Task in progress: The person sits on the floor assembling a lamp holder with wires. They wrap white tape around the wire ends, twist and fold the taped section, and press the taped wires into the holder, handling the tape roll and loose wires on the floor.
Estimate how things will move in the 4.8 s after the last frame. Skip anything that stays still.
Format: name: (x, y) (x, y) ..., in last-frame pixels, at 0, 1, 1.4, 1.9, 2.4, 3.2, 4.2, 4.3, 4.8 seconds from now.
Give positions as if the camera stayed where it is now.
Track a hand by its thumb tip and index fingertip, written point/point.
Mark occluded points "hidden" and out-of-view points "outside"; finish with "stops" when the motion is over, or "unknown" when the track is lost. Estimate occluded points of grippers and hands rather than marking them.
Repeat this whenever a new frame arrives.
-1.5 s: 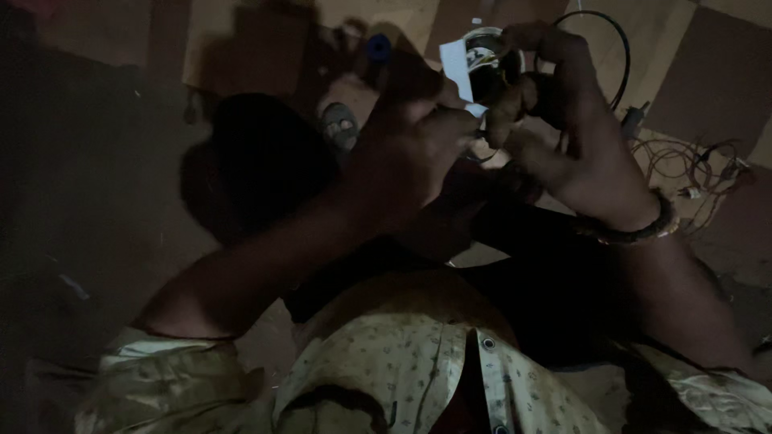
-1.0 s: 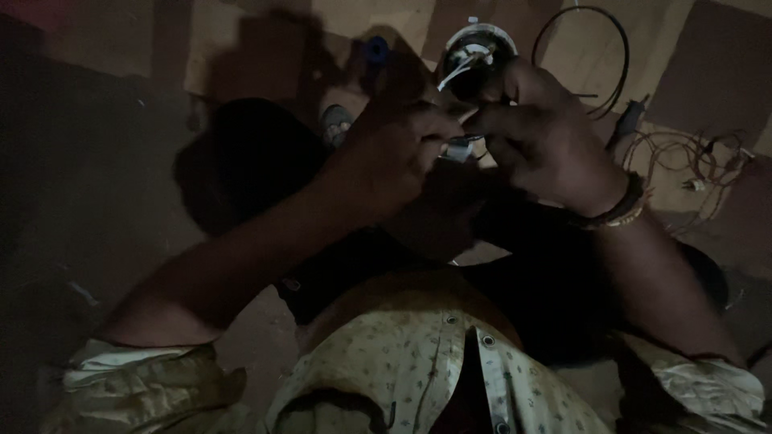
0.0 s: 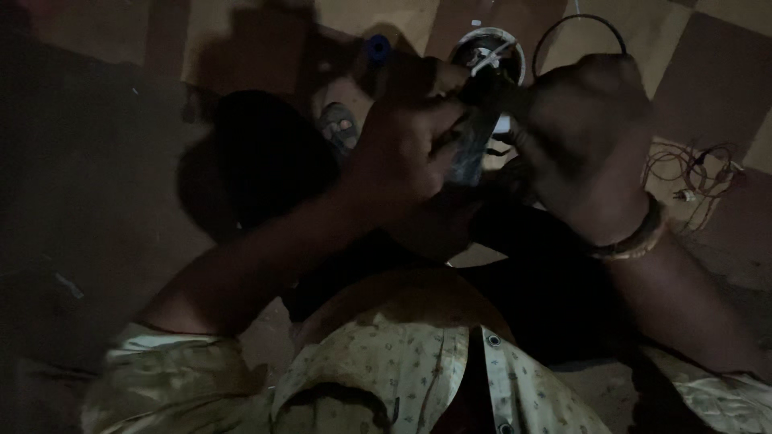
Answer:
white tape strip: (472, 147) (459, 160) (466, 156) (437, 180) outside (438, 34) (443, 166) (463, 98) outside
bunch of thin lead wires: (476, 115) (472, 146) (464, 147) (459, 112) (476, 99) (454, 107) (447, 101) (453, 105) (443, 93)
left hand: (471, 144)/(475, 123) (450, 166)/(457, 146) (447, 155)/(453, 152) (462, 124)/(483, 106) (457, 105)/(454, 83) (433, 113)/(446, 101) (450, 114)/(459, 104) (443, 123)/(454, 116) (417, 105)/(432, 60)
right hand: (498, 112)/(494, 98) (488, 164)/(477, 112) (488, 142)/(470, 132) (465, 127)/(467, 114) (473, 21)/(478, 16) (482, 108)/(462, 64) (459, 108)/(458, 86) (463, 80)/(473, 60) outside/(429, 23)

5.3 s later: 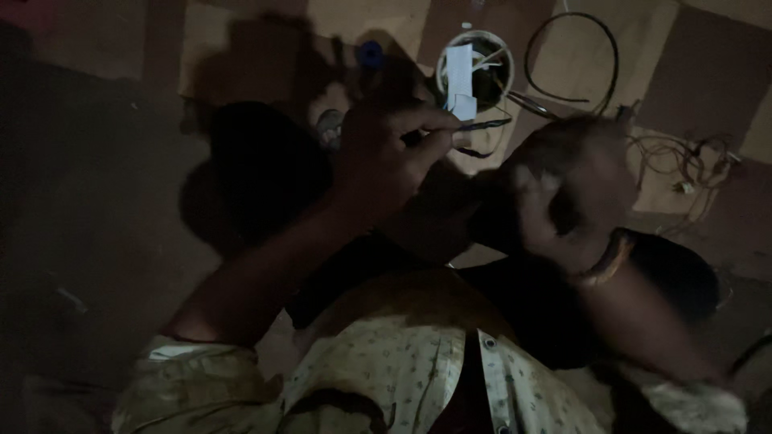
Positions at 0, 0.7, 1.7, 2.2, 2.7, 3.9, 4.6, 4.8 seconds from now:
white tape strip: (460, 80) (516, 84) (563, 162) (588, 203) (640, 235) (479, 223) (474, 225) (471, 229)
bunch of thin lead wires: (475, 125) (514, 131) (468, 143) (490, 160) (474, 168) (449, 155) stops
left hand: (453, 136)/(454, 126) (509, 140)/(504, 131) (491, 127)/(485, 120) (481, 178)/(467, 154) (470, 199)/(460, 187) (460, 218)/(461, 212) (455, 219)/(463, 210) (448, 221)/(460, 211)
right hand: (511, 146)/(521, 133) (507, 158)/(519, 136) (483, 333)/(478, 312) (616, 176)/(589, 196) (652, 207)/(625, 207) (482, 245)/(487, 204) (488, 246)/(497, 239) (490, 245)/(493, 239)

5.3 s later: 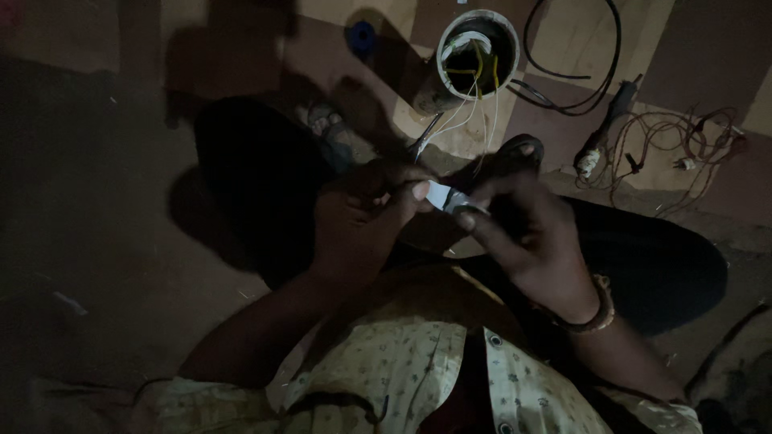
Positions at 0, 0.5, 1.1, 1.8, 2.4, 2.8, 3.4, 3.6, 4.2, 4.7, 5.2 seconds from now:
white tape strip: (449, 199) (451, 203) (497, 203) (487, 159) (480, 125) (447, 126) (439, 129) (439, 151) (501, 126) outside (434, 48)
bunch of thin lead wires: (426, 139) (426, 139) (424, 147) (465, 69) (447, 85) (439, 102) (437, 105) (439, 125) (442, 99) (456, 52) (452, 52)
left hand: (423, 191)/(428, 182) (428, 189)/(438, 187) (404, 184)/(401, 178) (442, 107)/(439, 92) (430, 106)/(430, 95) (426, 122)/(418, 88) (415, 115)/(414, 97) (415, 131)/(421, 124) (420, 98)/(431, 91) (439, 60)/(432, 8) (420, 77)/(424, 68)
right hand: (466, 218)/(477, 198) (464, 224)/(468, 203) (501, 207)/(499, 200) outside (475, 116)/(472, 111) (445, 103)/(442, 106) (457, 110)/(457, 98) (454, 111)/(446, 89) (472, 87)/(467, 65) outside (449, 50)/outside

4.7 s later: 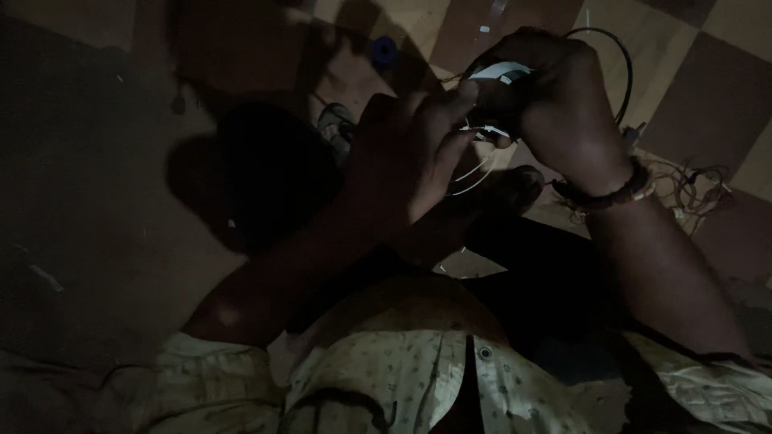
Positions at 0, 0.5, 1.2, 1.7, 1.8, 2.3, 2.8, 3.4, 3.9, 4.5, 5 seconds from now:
white tape strip: (498, 72) (470, 139) (476, 96) (451, 58) (457, 84) (472, 150) (463, 172) (451, 201) (441, 36) (445, 149) (433, 197)
bunch of thin lead wires: (484, 130) (481, 131) (480, 135) (460, 144) (461, 152) (432, 126) (429, 121) (425, 114) (463, 122) (447, 121) (429, 125)
left hand: (469, 135)/(470, 95) (452, 150)/(454, 138) (467, 151)/(465, 130) (432, 122)/(438, 104) (430, 125)/(429, 111) (433, 86)/(435, 76) (424, 86)/(432, 78) (420, 133)/(442, 127) (447, 118)/(444, 99) (425, 153)/(431, 135) (419, 151)/(440, 139)
right hand: (471, 82)/(474, 78) (482, 139)/(482, 68) (488, 78)/(488, 64) (458, 76)/(446, 51) (480, 92)/(476, 32) (476, 141)/(477, 112) (483, 169)/(459, 150) (488, 169)/(453, 146) (438, 52)/(444, 53) (463, 137)/(439, 84) (474, 154)/(440, 143)

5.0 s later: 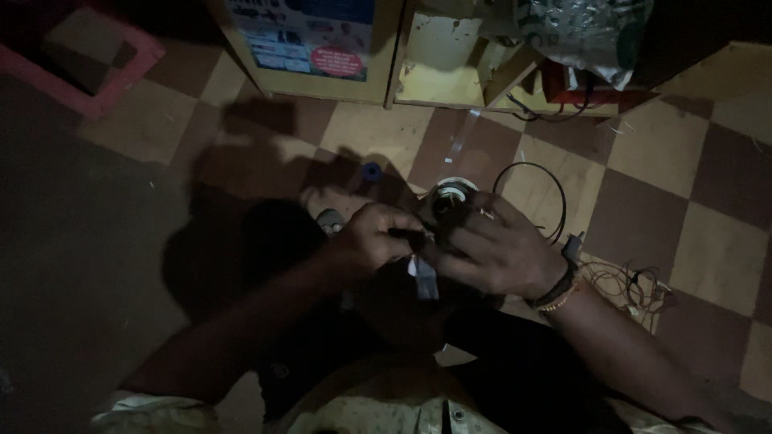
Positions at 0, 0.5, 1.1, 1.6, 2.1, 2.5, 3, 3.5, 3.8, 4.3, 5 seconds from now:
white tape strip: (425, 280) (422, 193) (435, 246) (434, 244) (434, 241) (423, 211) (422, 226) (409, 224) (434, 263) (438, 286) (425, 209)
bunch of thin lead wires: (420, 236) (450, 240) (437, 235) (434, 240) (440, 249) (448, 259) (435, 253) (423, 234) (442, 253) (436, 258) (450, 255)
left hand: (414, 252)/(427, 245) (432, 241)/(431, 222) (423, 246)/(428, 240) (421, 249)/(434, 244) (439, 261)/(433, 247) (435, 258)/(426, 243) (424, 255)/(425, 245) (416, 245)/(414, 241) (426, 263)/(429, 258) (421, 264)/(434, 259) (432, 257)/(436, 245)
right hand: (449, 253)/(428, 245) (428, 209)/(430, 213) (448, 249)/(432, 205) (464, 256)/(458, 256) (443, 237)/(441, 220) (429, 228)/(423, 222) (445, 222)/(446, 212) (442, 294)/(447, 268) (447, 250)/(441, 217) (457, 275)/(443, 271) (435, 222)/(432, 215)

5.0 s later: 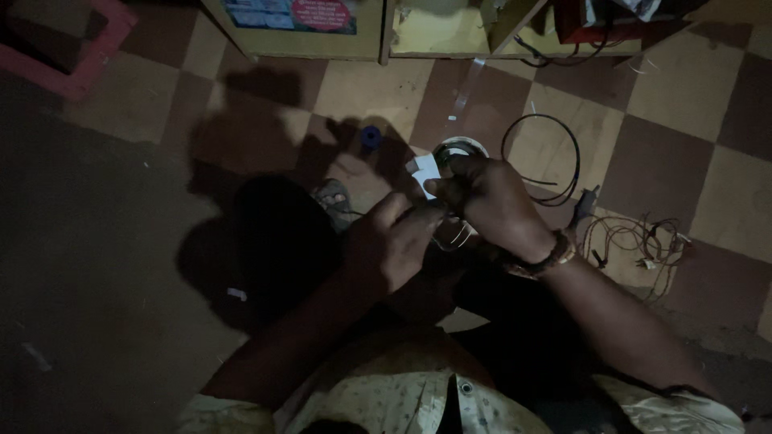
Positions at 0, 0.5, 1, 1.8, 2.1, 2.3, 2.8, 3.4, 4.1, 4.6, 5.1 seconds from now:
white tape strip: (426, 172) (440, 200) (456, 230) (444, 171) (420, 190) (436, 233) (444, 205) (454, 170) (448, 237) (469, 263) (444, 173)
bunch of thin lead wires: (455, 222) (435, 225) (442, 219) (442, 215) (443, 214) (439, 219) (442, 208) (444, 209) (450, 224) (446, 222) (447, 210)
left hand: (436, 225)/(439, 211) (419, 233)/(425, 228) (425, 224)/(435, 219) (430, 225)/(426, 212) (423, 219)/(426, 209) (424, 233)/(427, 222) (422, 218)/(431, 212) (437, 219)/(435, 199) (434, 239)/(441, 231) (432, 227)/(442, 218) (429, 213)/(429, 203)
right hand: (437, 186)/(434, 179) (448, 219)/(424, 212) (463, 219)/(454, 213) (448, 184)/(452, 176) (441, 198)/(432, 170) (445, 230)/(437, 191) (450, 240)/(449, 235) (450, 180)/(447, 164) (448, 219)/(429, 192) (453, 234)/(455, 225) (443, 184)/(442, 184)

